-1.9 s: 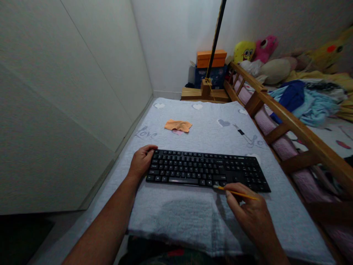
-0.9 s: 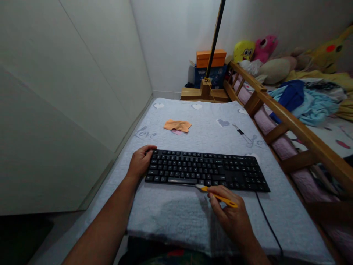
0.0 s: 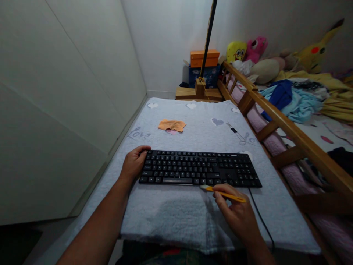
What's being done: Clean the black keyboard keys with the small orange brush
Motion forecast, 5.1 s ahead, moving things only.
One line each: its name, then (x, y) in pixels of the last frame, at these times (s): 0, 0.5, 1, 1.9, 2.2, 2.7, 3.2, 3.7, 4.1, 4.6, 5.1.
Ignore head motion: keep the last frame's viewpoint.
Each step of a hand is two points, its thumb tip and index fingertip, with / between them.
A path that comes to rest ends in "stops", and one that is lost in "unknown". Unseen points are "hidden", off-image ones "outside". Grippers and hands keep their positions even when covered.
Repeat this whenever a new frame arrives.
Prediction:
small orange brush: (223, 194) (247, 195) (251, 195) (241, 177) (238, 173) (242, 179) (243, 179) (243, 182) (236, 182) (237, 188) (236, 187)
right hand: (218, 192)/(212, 193) (238, 192)/(233, 192) (243, 192)/(237, 192) (235, 174)/(229, 174) (233, 171)/(226, 169) (236, 176)/(229, 181) (238, 177)/(231, 178) (237, 178)/(231, 183) (229, 179)/(223, 180) (230, 183)/(223, 187) (229, 184)/(222, 186)

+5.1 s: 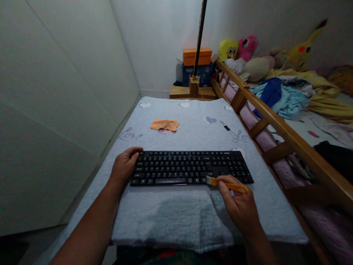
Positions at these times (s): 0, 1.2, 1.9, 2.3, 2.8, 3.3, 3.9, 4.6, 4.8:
small orange brush: (227, 185) (213, 185) (216, 190) (207, 184) (206, 190) (205, 189) (199, 189) stops
right hand: (221, 182)/(214, 184) (210, 183)/(203, 183) (212, 186)/(207, 192) (204, 182)/(197, 182) (202, 186)/(196, 188) (202, 186)/(197, 191) (196, 186)/(189, 187) (196, 187)/(189, 188) (196, 188)/(190, 194)

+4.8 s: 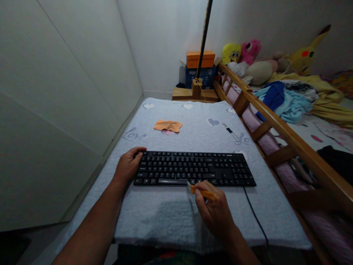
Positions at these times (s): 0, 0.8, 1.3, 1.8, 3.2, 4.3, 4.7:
small orange brush: (202, 193) (204, 186) (205, 184) (215, 179) (216, 181) (218, 183) (222, 182)
right hand: (199, 189)/(193, 195) (201, 183)/(194, 185) (201, 181)/(195, 182) (211, 176)/(205, 178) (211, 177)/(206, 182) (213, 179)/(208, 183) (217, 178)/(212, 184)

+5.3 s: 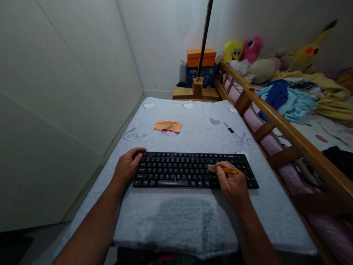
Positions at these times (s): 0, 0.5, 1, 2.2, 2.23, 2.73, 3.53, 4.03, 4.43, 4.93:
small orange brush: (223, 170) (225, 171) (232, 169) (236, 171) (237, 171) (233, 168) (232, 165) (233, 168) (235, 173) (242, 177)
right hand: (219, 166)/(214, 171) (221, 167)/(216, 172) (227, 165)/(222, 171) (232, 167)/(227, 174) (233, 167)/(227, 173) (228, 164)/(223, 167) (227, 162)/(221, 162) (229, 165)/(224, 170) (231, 169)/(226, 178) (235, 172)/(233, 180)

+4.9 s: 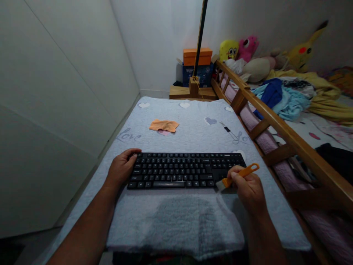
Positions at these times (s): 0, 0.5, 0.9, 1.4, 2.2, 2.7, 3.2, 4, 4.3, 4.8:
small orange brush: (237, 177) (220, 152) (216, 152) (221, 152) (227, 153) (215, 156) (215, 158) (219, 161) stops
right hand: (231, 171)/(228, 180) (215, 153)/(212, 154) (211, 151)/(210, 155) (216, 151)/(215, 155) (221, 151)/(219, 155) (212, 154)/(208, 158) (212, 155)/(208, 161) (214, 158)/(212, 165) (216, 158)/(213, 165) (216, 159)/(215, 167)

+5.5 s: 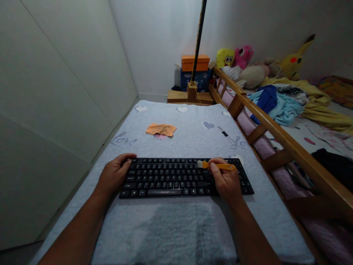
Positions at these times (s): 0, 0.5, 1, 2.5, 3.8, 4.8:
small orange brush: (216, 166) (208, 170) (210, 168) (213, 171) (214, 172) (209, 178)
right hand: (213, 163)/(208, 167) (204, 167)/(200, 171) (206, 166)/(201, 170) (209, 166)/(206, 174) (211, 167)/(209, 178) (206, 174)/(205, 185)

